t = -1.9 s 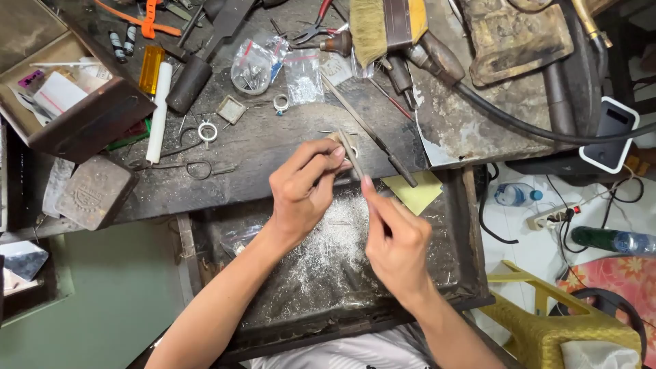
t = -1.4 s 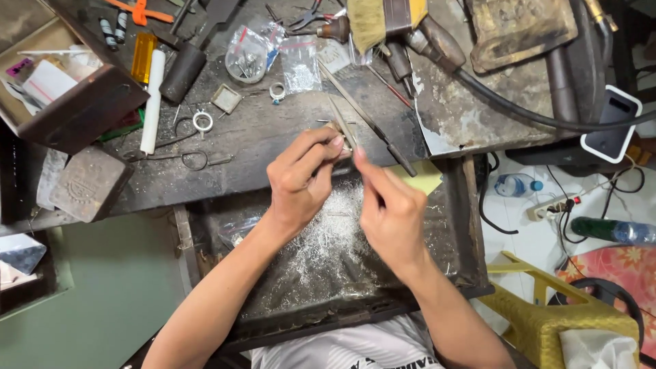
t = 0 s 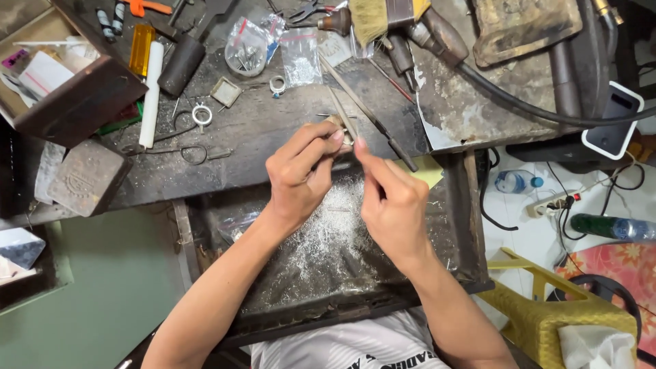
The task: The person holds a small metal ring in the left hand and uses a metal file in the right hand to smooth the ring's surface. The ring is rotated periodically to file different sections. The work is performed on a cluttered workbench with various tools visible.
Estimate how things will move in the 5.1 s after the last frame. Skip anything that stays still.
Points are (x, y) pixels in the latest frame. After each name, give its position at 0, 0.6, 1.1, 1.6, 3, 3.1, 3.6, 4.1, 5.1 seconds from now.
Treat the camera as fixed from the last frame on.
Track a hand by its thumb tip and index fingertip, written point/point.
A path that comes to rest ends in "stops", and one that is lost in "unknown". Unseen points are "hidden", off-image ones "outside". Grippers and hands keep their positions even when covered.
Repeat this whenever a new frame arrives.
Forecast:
slim metal hand file: (345, 121) (357, 150) (347, 122) (360, 157) (357, 147) (352, 123) (369, 151) (359, 146) (358, 154)
right hand: (373, 166)/(353, 155) (380, 193)/(361, 180) (371, 166)/(354, 156) (378, 196)/(362, 185) (379, 184)/(361, 174) (374, 164)/(356, 152) (394, 193)/(380, 168) (375, 183)/(359, 163) (378, 194)/(361, 180)

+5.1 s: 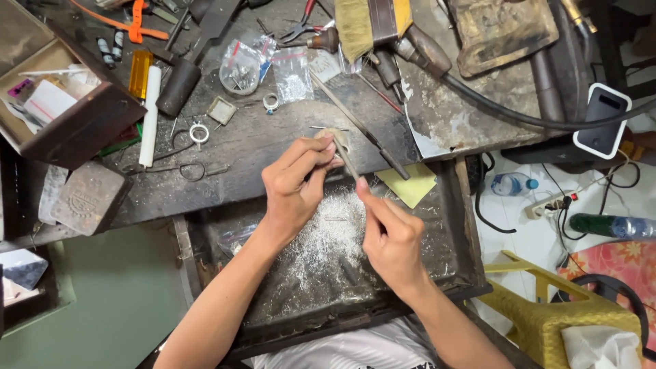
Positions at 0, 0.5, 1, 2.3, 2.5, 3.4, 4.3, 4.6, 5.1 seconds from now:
slim metal hand file: (350, 165) (336, 134) (347, 148) (348, 156) (338, 133) (335, 131) (335, 129) (335, 129) (338, 134)
right hand: (371, 203)/(354, 190) (361, 174)/(341, 162) (368, 189)/(351, 176) (373, 191)/(353, 174) (365, 178)/(348, 162) (361, 172)/(343, 157) (360, 169)/(343, 154) (361, 170)/(343, 153) (364, 174)/(346, 158)

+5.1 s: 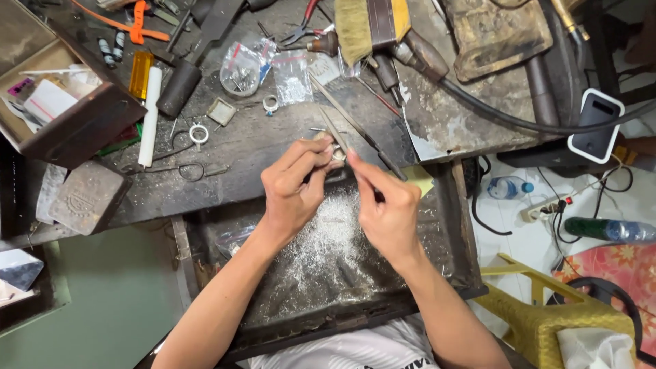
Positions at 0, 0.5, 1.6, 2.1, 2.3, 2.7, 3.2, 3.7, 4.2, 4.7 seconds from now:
small silver ring: (338, 155) (339, 154) (340, 148) (344, 138) stops
slim metal hand file: (337, 135) (343, 144) (360, 152) (354, 153) (347, 140) (342, 121) (344, 147) (337, 123) (344, 144) (343, 143)
left hand: (336, 156)/(331, 162) (335, 156)/(332, 162) (338, 150)/(343, 138) (336, 141)/(350, 128) (337, 139)/(353, 128) (338, 145)/(356, 124) (337, 144)/(355, 133) (343, 144)/(359, 134) (336, 144)/(354, 135) (342, 144)/(358, 135)
right hand: (362, 175)/(345, 159) (366, 183)/(351, 167) (383, 186)/(371, 164) (373, 194)/(359, 172) (372, 183)/(355, 161) (364, 166)/(348, 146) (367, 192)/(349, 173) (362, 169)/(345, 150) (368, 189)/(352, 172) (365, 191)/(350, 172)

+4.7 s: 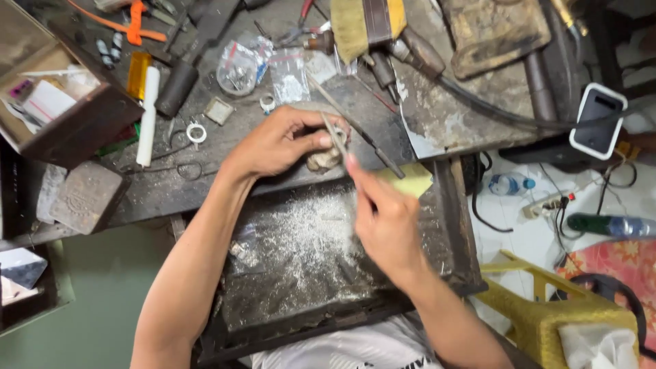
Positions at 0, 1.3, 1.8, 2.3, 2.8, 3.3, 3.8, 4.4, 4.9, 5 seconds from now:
slim metal hand file: (338, 141) (348, 147) (337, 116) (338, 157) (342, 115) (336, 149) (336, 134) (336, 135) (339, 156) (334, 133)
right hand: (361, 189)/(345, 171) (367, 191)/(354, 170) (358, 161)/(342, 138) (345, 201)/(336, 186) (353, 163)/(342, 151) (342, 188)/(331, 177) (344, 178)/(333, 165) (346, 177)/(333, 164) (346, 200)/(336, 187) (346, 175)/(334, 162)

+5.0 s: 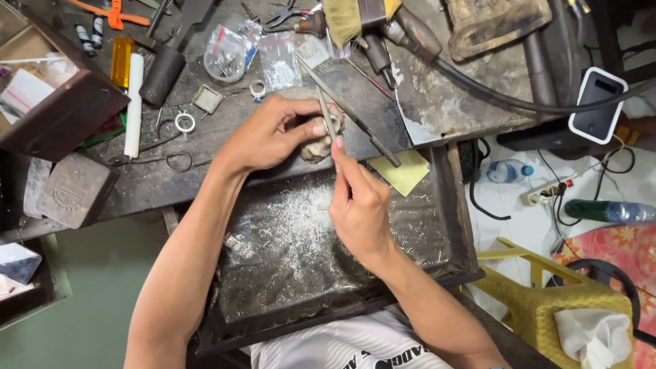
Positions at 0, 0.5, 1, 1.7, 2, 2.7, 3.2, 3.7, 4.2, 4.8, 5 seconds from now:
slim metal hand file: (328, 120) (333, 150) (324, 115) (336, 110) (337, 106) (323, 111) (334, 139) (327, 107) (333, 118) (334, 146) (332, 128)
right hand: (341, 164)/(328, 151) (344, 194)/(333, 181) (338, 162)/(324, 144) (346, 157)/(333, 144) (346, 153)/(334, 145) (331, 156)/(322, 145) (339, 178)/(328, 169) (340, 155)/(329, 141) (345, 162)/(337, 148) (340, 182)/(331, 174) (340, 169)/(330, 159)

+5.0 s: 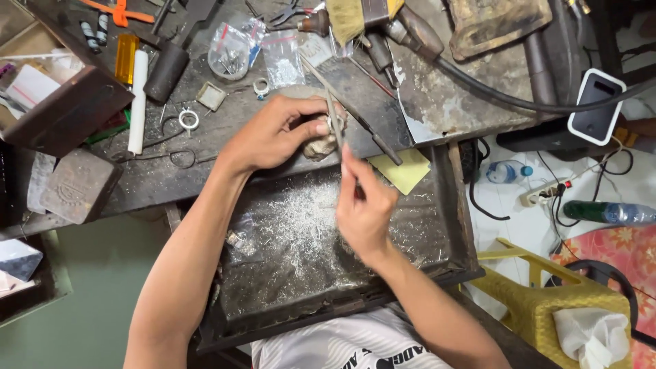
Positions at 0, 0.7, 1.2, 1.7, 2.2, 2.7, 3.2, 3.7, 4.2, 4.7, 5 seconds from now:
slim metal hand file: (335, 125) (334, 146) (342, 122) (338, 130) (341, 122) (340, 126) (339, 107) (338, 139) (336, 128) (336, 133) (337, 144)
right hand: (343, 166)/(333, 156) (338, 186)/(330, 179) (348, 158)/(337, 157) (346, 169)/(334, 169) (349, 156)/(336, 158) (350, 166)/(339, 163) (354, 146)/(342, 146) (348, 172)/(337, 172) (342, 164)/(330, 165) (339, 171)/(328, 168) (342, 182)/(330, 182)

